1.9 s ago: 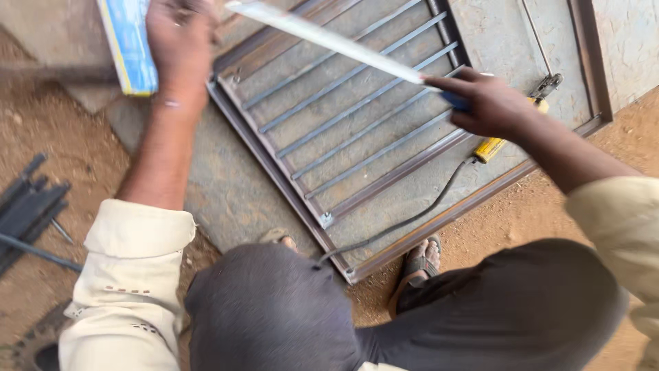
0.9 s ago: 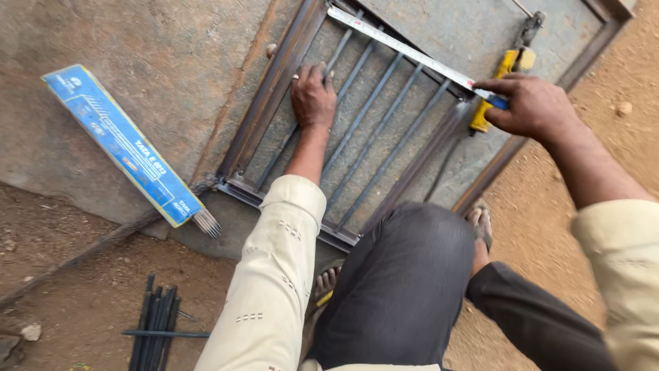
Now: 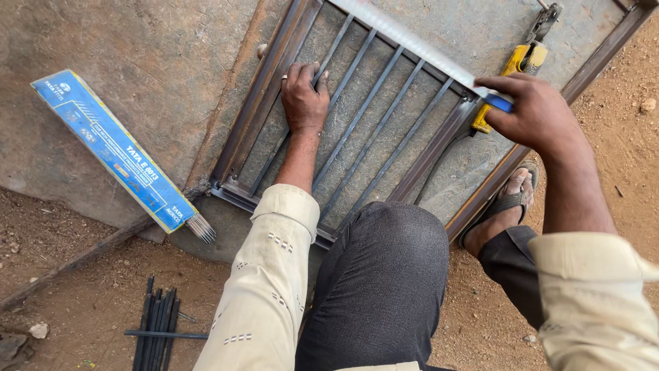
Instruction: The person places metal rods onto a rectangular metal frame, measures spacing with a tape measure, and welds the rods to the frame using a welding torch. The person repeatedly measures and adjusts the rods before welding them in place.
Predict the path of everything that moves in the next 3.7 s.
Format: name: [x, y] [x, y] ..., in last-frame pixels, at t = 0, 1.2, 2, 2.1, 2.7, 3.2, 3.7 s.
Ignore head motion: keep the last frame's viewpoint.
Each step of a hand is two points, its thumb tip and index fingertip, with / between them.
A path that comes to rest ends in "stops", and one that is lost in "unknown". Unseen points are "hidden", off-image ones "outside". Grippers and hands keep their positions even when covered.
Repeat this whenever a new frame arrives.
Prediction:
blue tape measure: [498, 102] [487, 122] [484, 124] [484, 124] [494, 127] [518, 147] [373, 149]
thin metal rod: [302, 103] [288, 107] stops
thin metal rod: [332, 105] [314, 121] [314, 121] [315, 121] [315, 120] [319, 115] [325, 123]
left hand: [324, 74]/[316, 66] [344, 84]/[338, 79] [345, 87]/[338, 81] [346, 86]/[339, 79] [345, 87]/[338, 78] [350, 85]/[340, 72] [366, 111]/[382, 117]
right hand: [494, 111]/[479, 84] [482, 134]/[477, 106] [480, 135]/[473, 107] [479, 135]/[473, 108] [490, 139]/[481, 111] [506, 156]/[500, 126] [381, 168]/[385, 125]

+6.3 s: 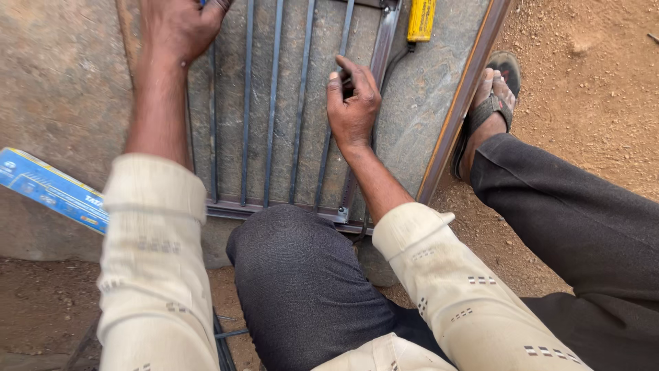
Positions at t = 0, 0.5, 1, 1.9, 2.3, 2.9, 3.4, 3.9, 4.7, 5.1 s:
blue tape measure: hidden [396, 52] [411, 68] [389, 53] [408, 55] [361, 46] [358, 46] [356, 47] [319, 59] [246, 43]
thin metal rod: [273, 101] [273, 101] [273, 101] [273, 101] [273, 101] [239, 107] [246, 108] [257, 111] stops
thin metal rod: [301, 103] [301, 103] [290, 100] [283, 103] [279, 100] [274, 117] stops
thin metal rod: [334, 103] [314, 107] stops
right hand: [327, 72]/[338, 50] [390, 67]/[381, 40] [419, 76]/[399, 60] [404, 67]/[383, 51] [413, 67]/[387, 47] [371, 52]/[348, 31] [367, 55]/[345, 33] [365, 56]/[339, 33] [317, 75]/[309, 25] [312, 118]/[309, 88]

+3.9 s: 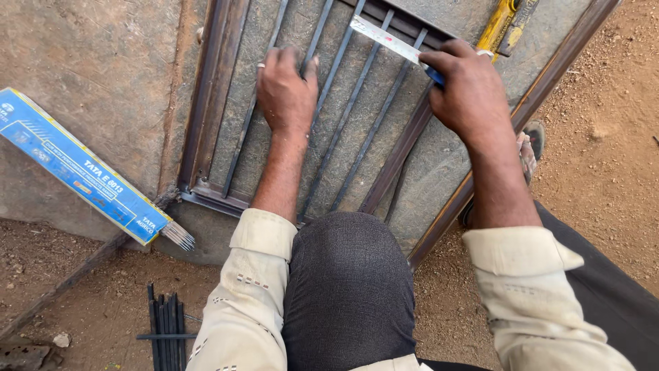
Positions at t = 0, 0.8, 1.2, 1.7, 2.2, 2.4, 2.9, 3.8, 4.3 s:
blue tape measure: [435, 74] [405, 76] [333, 40] [371, 19] [378, 20] [378, 18] [376, 20] [416, 91] [473, 99]
left hand: [311, 60]/[296, 55] [350, 76]/[339, 50] [353, 50]/[351, 37] [386, 23]/[381, 16] [396, 33]/[389, 26] [396, 34]/[390, 25] [396, 35]/[390, 26] [398, 68]/[397, 62] [373, 79]/[361, 81]
right hand: [440, 85]/[423, 57] [397, 90]/[407, 43] [372, 127]/[375, 99] [389, 112]/[395, 112] [382, 107]/[396, 103] [380, 109]/[396, 102] [381, 110]/[397, 104] [399, 111]/[431, 68] [467, 120]/[455, 89]

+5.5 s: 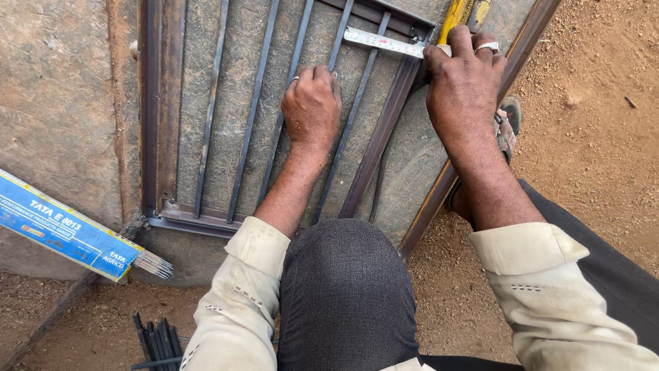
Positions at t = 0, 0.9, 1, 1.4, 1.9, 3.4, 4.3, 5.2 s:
blue tape measure: [443, 54] [440, 54] [441, 54] [440, 52] [463, 78] [326, 30] [450, 61] [423, 45]
left hand: [333, 80]/[325, 79] [334, 80]/[326, 80] [334, 80]/[326, 80] [333, 80]/[325, 80] [370, 88]/[343, 56] [338, 57]/[345, 2] [298, 70]/[282, 59] [295, 69]/[288, 63]
right hand: [444, 65]/[432, 56] [439, 67]/[431, 58] [441, 68]/[431, 59] [441, 69]/[428, 57] [439, 88]/[444, 55] [364, 123]/[355, 105] [449, 79]/[435, 56] [433, 62]/[417, 41]

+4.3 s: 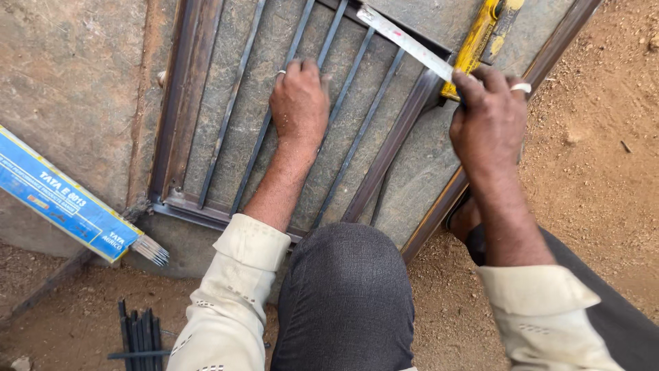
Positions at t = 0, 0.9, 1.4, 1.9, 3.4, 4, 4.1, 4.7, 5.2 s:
blue tape measure: [465, 82] [441, 66] [440, 64] [455, 62] [343, 18] [343, 21] [344, 21] [343, 20] [357, 62]
thin metal rod: [360, 134] [360, 134] [360, 134] [360, 134] [360, 134] [365, 126] [365, 126] [368, 125] [374, 133]
left hand: [322, 75]/[308, 64] [318, 74]/[313, 68] [314, 71]/[311, 69] [329, 70]/[313, 56] [350, 21]/[346, 15] [348, 24]/[347, 20] [349, 24]/[348, 18] [347, 22]/[347, 16] [365, 43]/[362, 38]
right hand: [463, 99]/[452, 76] [448, 82]/[436, 62] [445, 79]/[433, 59] [450, 77]/[447, 58] [389, 122]/[390, 116] [364, 115]/[394, 83] [366, 114]/[395, 83] [366, 113]/[398, 83] [391, 112]/[415, 78]

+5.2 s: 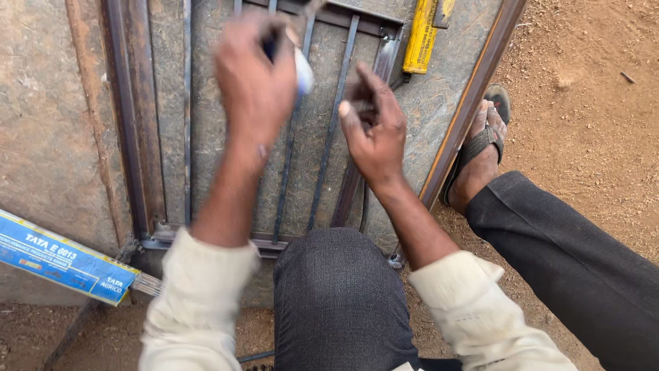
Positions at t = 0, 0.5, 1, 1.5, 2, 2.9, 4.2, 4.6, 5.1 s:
blue tape measure: [292, 64] [444, 111] [438, 89] [435, 75] [438, 73] [437, 72] [403, 72] [398, 60] [395, 55]
left hand: [295, 43]/[292, 38] [323, 95]/[304, 90] [311, 98]/[302, 91] [312, 99]/[303, 91] [314, 100]/[305, 92] [313, 100]/[303, 90] [273, 82]/[257, 73] [275, 83]/[266, 76] [275, 81]/[267, 75]
right hand: [340, 109]/[357, 68] [434, 113]/[419, 88] [440, 103]/[422, 80] [437, 87]/[425, 74] [444, 86]/[426, 72] [442, 87]/[426, 70] [407, 86]/[390, 58] [397, 76]/[387, 56] [403, 67]/[387, 51]

